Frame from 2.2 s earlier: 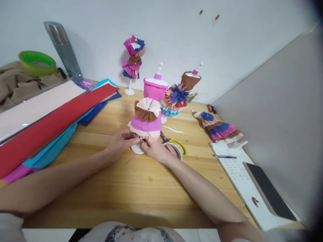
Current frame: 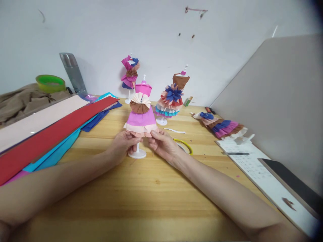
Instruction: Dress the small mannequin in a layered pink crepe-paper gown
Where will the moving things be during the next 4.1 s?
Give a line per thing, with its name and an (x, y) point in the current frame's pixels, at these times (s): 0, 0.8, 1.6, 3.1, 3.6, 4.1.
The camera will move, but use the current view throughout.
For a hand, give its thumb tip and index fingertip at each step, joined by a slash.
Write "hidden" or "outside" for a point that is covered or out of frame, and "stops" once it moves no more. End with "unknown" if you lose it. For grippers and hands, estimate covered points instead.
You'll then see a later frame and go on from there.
small mannequin in pink crepe-paper gown: (141, 116) (138, 115) (138, 117) (143, 118) (141, 114) (134, 115)
red and yellow handled scissors: (183, 145) (183, 145) (183, 145) (164, 134) (166, 130) (159, 136)
left hand: (144, 139)/(141, 141) (143, 138)/(140, 141) (143, 138)/(141, 141) (142, 136)/(140, 138) (142, 135)/(140, 136) (140, 134)/(134, 135)
right hand: (150, 132)/(153, 135) (153, 130)/(154, 134) (152, 130)/(156, 132) (168, 136)/(167, 133) (169, 133)/(168, 130) (166, 137)/(161, 137)

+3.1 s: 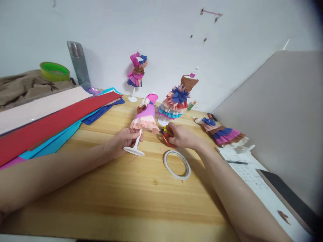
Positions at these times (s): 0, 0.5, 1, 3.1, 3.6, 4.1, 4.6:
small mannequin in pink crepe-paper gown: (146, 116) (143, 113) (137, 112) (141, 130) stops
red and yellow handled scissors: (166, 134) (168, 131) (161, 136) stops
peach crepe-paper sheet: hidden hidden hidden (92, 97) (103, 101) (101, 100) (109, 100)
long red crepe-paper sheet: (63, 121) (63, 121) (63, 121) hidden outside (30, 127) (30, 127)
left hand: (145, 134)/(141, 137) (145, 133)/(141, 134) (142, 132)/(136, 133) unknown
right hand: (169, 138)/(168, 134) (170, 134)/(170, 132) (167, 138)/(161, 138) stops

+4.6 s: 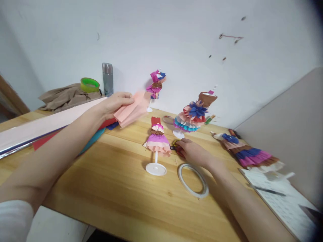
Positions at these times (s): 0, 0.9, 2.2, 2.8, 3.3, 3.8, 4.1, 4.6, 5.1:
red and yellow handled scissors: (175, 145) hidden hidden hidden (186, 150) stops
peach crepe-paper sheet: (132, 110) (151, 155) (158, 160) (163, 167) (150, 154) (150, 120) (149, 99) (167, 120) (163, 128)
left hand: (134, 102)/(134, 106) (156, 148)/(151, 148) unknown
right hand: (179, 150)/(177, 149) (173, 156)/(161, 148) (177, 144)/(169, 144) (185, 140)/(180, 131) (168, 146)/(163, 142) (177, 139)/(173, 138) (192, 126)/(177, 134) (189, 132)/(177, 124) (183, 136)/(182, 129)

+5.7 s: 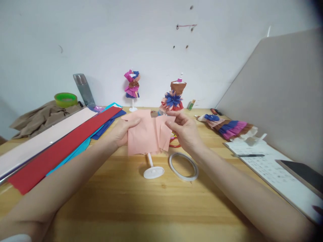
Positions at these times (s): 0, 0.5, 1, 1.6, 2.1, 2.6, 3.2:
peach crepe-paper sheet: (145, 133) (132, 120) (134, 129) (135, 143) (140, 143) (144, 134) (130, 123)
left hand: (143, 119)/(145, 115) (129, 106)/(132, 104) (137, 113)/(140, 111) (146, 127)/(152, 126) (144, 129)/(147, 125) unknown
right hand: (166, 122)/(168, 114) (159, 126)/(159, 121) (155, 133)/(153, 123) (152, 138)/(151, 128) (153, 137)/(153, 134) (162, 128)/(163, 126) (175, 142)/(168, 139)

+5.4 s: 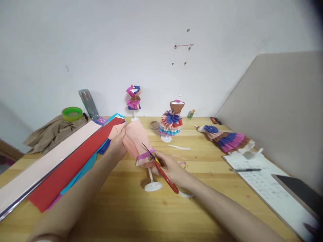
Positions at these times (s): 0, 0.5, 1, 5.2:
peach crepe-paper sheet: (135, 138) (135, 138) (134, 138) (143, 148)
left hand: (126, 126)/(129, 124) (127, 126)/(131, 123) (127, 126)/(131, 123) (144, 145)/(145, 142)
right hand: (151, 170)/(151, 164) (152, 166)/(150, 163) (151, 162)/(151, 164) (156, 159)/(158, 168)

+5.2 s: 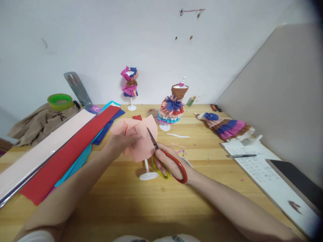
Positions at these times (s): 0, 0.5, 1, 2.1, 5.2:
peach crepe-paper sheet: (140, 138) (139, 139) (140, 143) (139, 146) (86, 135)
left hand: (141, 135)/(142, 132) (142, 129)/(143, 128) (144, 134)/(147, 134) (146, 135)/(149, 136) (84, 130)/(81, 129)
right hand: (155, 150)/(157, 158) (155, 148)/(157, 157) (158, 150)/(155, 157) (157, 150)/(156, 156) (159, 143)/(156, 155)

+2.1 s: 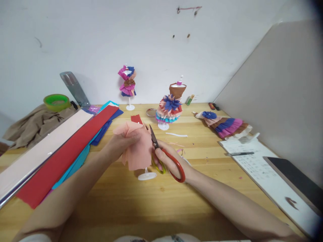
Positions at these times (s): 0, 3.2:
peach crepe-paper sheet: (137, 146) (84, 136)
left hand: (144, 135)/(147, 136) (81, 130)/(79, 129)
right hand: (155, 150)/(154, 156) (157, 143)/(154, 155)

